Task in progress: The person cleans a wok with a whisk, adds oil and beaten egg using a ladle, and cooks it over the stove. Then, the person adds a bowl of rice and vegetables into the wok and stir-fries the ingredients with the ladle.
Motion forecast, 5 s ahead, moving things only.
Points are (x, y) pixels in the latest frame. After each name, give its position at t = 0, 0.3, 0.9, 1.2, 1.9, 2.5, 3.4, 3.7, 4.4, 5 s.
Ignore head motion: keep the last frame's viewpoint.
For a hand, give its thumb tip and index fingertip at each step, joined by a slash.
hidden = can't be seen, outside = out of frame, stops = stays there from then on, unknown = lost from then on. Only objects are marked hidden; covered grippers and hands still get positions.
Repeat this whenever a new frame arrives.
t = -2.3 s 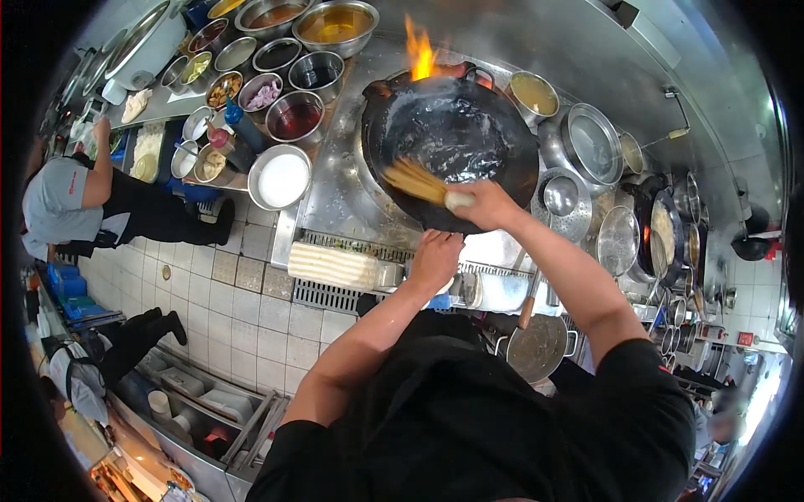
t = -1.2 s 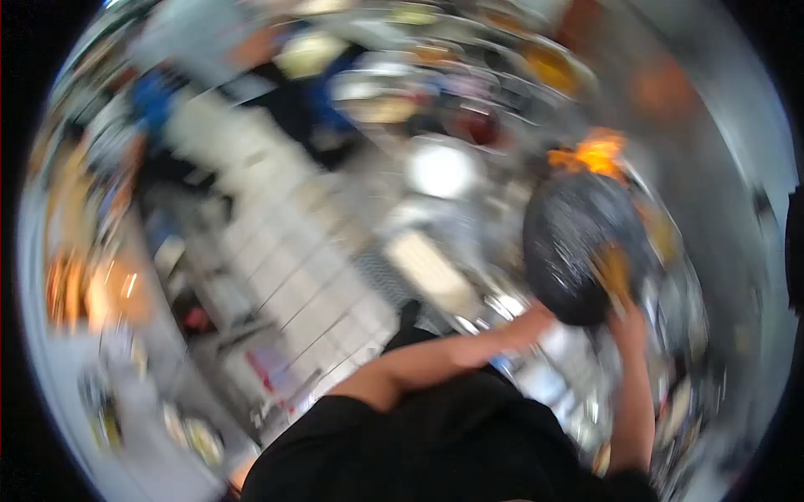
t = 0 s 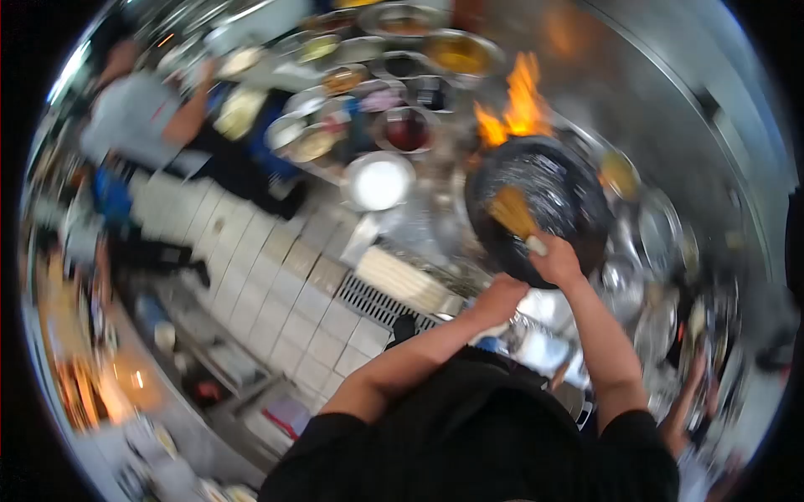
bamboo wok whisk: (518, 218) (577, 204) (557, 183) (559, 201) (528, 181) (522, 175) (562, 231) (551, 217) (545, 255) (512, 221)
left hand: (522, 299)/(523, 297) (525, 298)/(526, 294) (525, 297)/(524, 295) (524, 296)/(524, 293) (524, 295)/(524, 295) (523, 296)/(525, 294) (514, 295)/(518, 285) (514, 293)/(519, 289) (509, 289)/(516, 287) (504, 281)/(501, 281)
right hand: (537, 253)/(539, 232) (583, 240)/(585, 229) (561, 222)/(563, 211) (570, 237)/(569, 227) (533, 216)/(540, 202) (527, 212)/(532, 196) (575, 268)/(574, 254) (564, 255)/(564, 233) (567, 288)/(563, 269) (531, 260)/(530, 236)

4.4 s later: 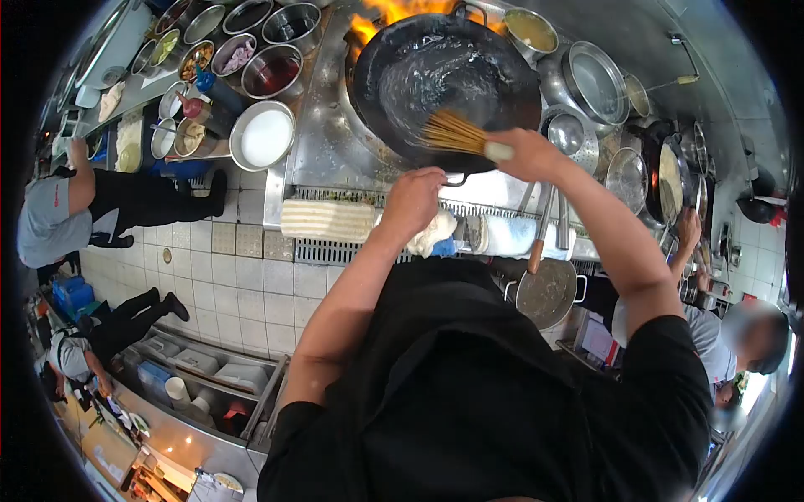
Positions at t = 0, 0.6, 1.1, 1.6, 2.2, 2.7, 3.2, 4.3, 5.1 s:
black wok: (446, 93) (447, 90) (449, 89) (452, 91) (449, 93) (446, 105) (481, 102) (469, 111) (440, 86)
bamboo wok whisk: (465, 136) (412, 113) (448, 89) (428, 109) (411, 60) (441, 43) (508, 49) (519, 93) outside
left hand: (437, 187)/(445, 182) (431, 180)/(428, 180) (429, 172)/(433, 175) (422, 170)/(429, 173) (414, 166)/(430, 167) (400, 177)/(419, 192) (457, 193)/(456, 203) (409, 194)/(428, 198) (424, 164)/(436, 175)
right hand: (504, 163)/(493, 144) (451, 147)/(442, 121) (481, 125)/(472, 103) (462, 142)/(452, 121) (434, 92)/(436, 67) (470, 77)/(466, 52) (532, 108)/(534, 70) (531, 155)/(544, 120) (479, 32)/(494, 8)

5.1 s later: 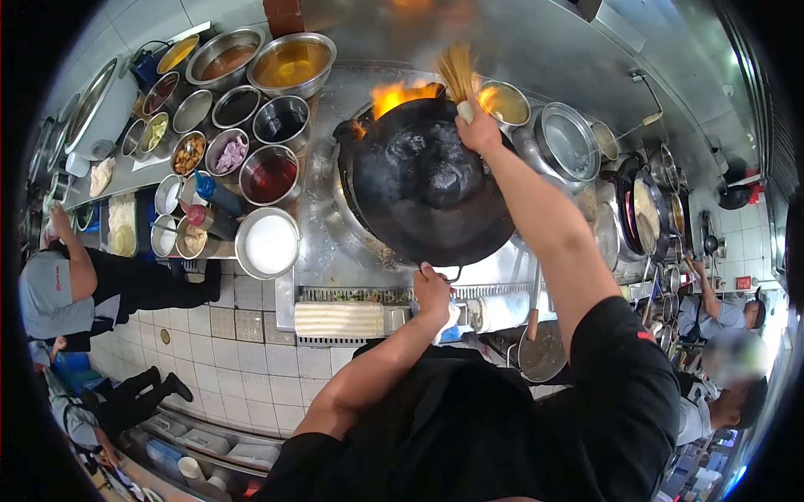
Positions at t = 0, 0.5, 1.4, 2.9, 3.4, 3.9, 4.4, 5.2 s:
black wok: (431, 183) (441, 181) (424, 281) stops
bamboo wok whisk: (459, 82) (509, 165) (565, 327) (489, 412) stops
metal bowl of rice and green vegetables: hidden hidden hidden outside outside outside outside (196, 396)
crumpled white cloth: (450, 318) (450, 318) (446, 314) (391, 399) stops
left hand: (424, 261)/(435, 269) (431, 262)/(437, 273) (447, 330)/(436, 311) (325, 409)/(299, 416) outside outside outside (204, 433)/(203, 423)
right hand: (462, 123)/(473, 94) (537, 210)/(534, 180) (514, 325)/(522, 309) (490, 318)/(491, 309) (405, 379)/(402, 371) (306, 426)/(304, 419) (222, 388)/(222, 374) (191, 324)/(195, 320)

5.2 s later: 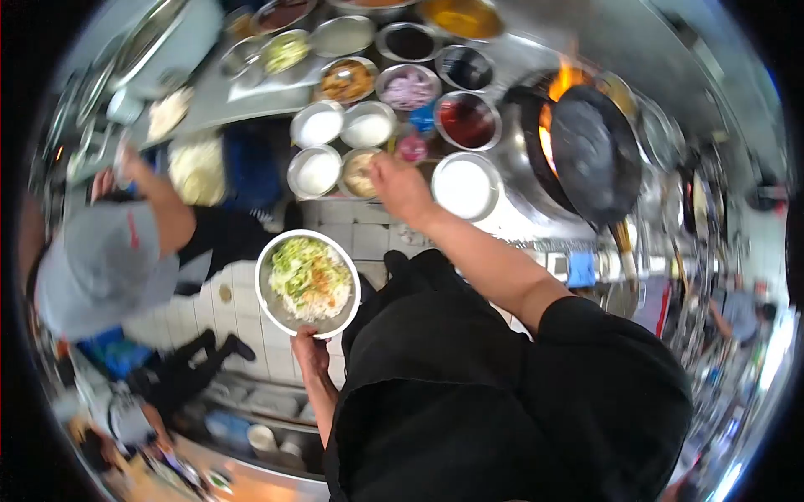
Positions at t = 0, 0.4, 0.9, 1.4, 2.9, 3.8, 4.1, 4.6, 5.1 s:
metal bowl of rice and green vegetables: (308, 284) (317, 269) (323, 269) (329, 261) (303, 264) (295, 262) (293, 262) (293, 257) (293, 270)
small metal seasoning spoon: hidden (380, 182) (388, 185) (390, 183) (328, 176) (311, 132) (316, 128) (296, 163) (324, 186)
left hand: (313, 327)/(311, 316) (306, 313)/(309, 302) (309, 310)/(313, 300) (313, 301)/(317, 292) (295, 303)/(301, 298) (290, 306)/(293, 296) (289, 306)/(292, 296) (287, 299)/(292, 292) (286, 313)/(289, 303)
right hand: (376, 170)/(380, 167) (400, 181)/(402, 181) (416, 183)/(414, 183) (426, 181)/(423, 181) (355, 162)/(356, 164) (323, 117)/(328, 118) (334, 117)/(338, 117) (342, 138)/(341, 141) (337, 181)/(340, 177)

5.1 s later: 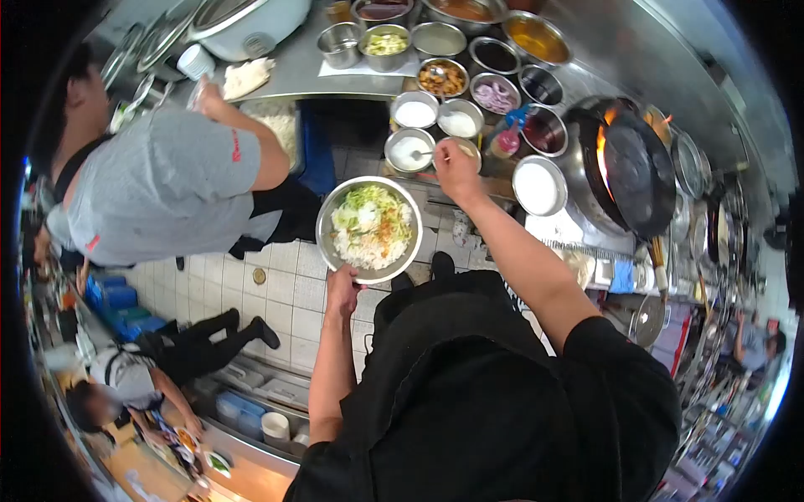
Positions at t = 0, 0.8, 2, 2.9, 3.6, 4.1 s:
black wok: (639, 173) (639, 173) (639, 173) (654, 150) (641, 137) (634, 135)
bamboo wok whisk: (656, 257) (656, 257) (656, 257) (672, 212) (724, 116) (627, 129)
metal bowl of rice and green vegetables: (369, 228) (378, 303) (381, 461) hidden hidden hidden
left hand: (354, 268)/(357, 261) (400, 333)/(401, 334) (394, 451)/(396, 446) (623, 192)/(617, 191) stops
right hand: (438, 151)/(440, 148) (519, 193)/(517, 192) (626, 239)/(622, 238) (644, 233)/(648, 231) (697, 116)/(710, 118) (627, 152)/(625, 137)

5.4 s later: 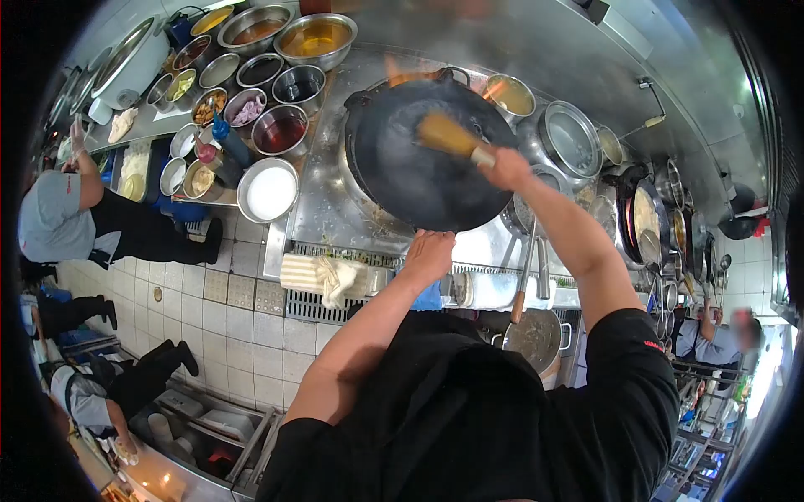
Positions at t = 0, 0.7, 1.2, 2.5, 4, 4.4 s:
bamboo wok whisk: (455, 139) (508, 176) (489, 106) (507, 252) hidden hidden
long steel ladle: (529, 238) (529, 238) (529, 238) (541, 236) (362, 9) (321, 41)
left hand: (451, 247)/(448, 248) (449, 248)/(447, 247) (446, 247)/(445, 246) (424, 251)/(420, 224) (261, 346)/(252, 344) (284, 386)/(281, 388)
right hand: (487, 165)/(483, 143) (543, 193)/(524, 173) (512, 144)/(513, 124) (521, 293)/(530, 292) (378, 67)/(382, 78) (324, 76)/(327, 82)

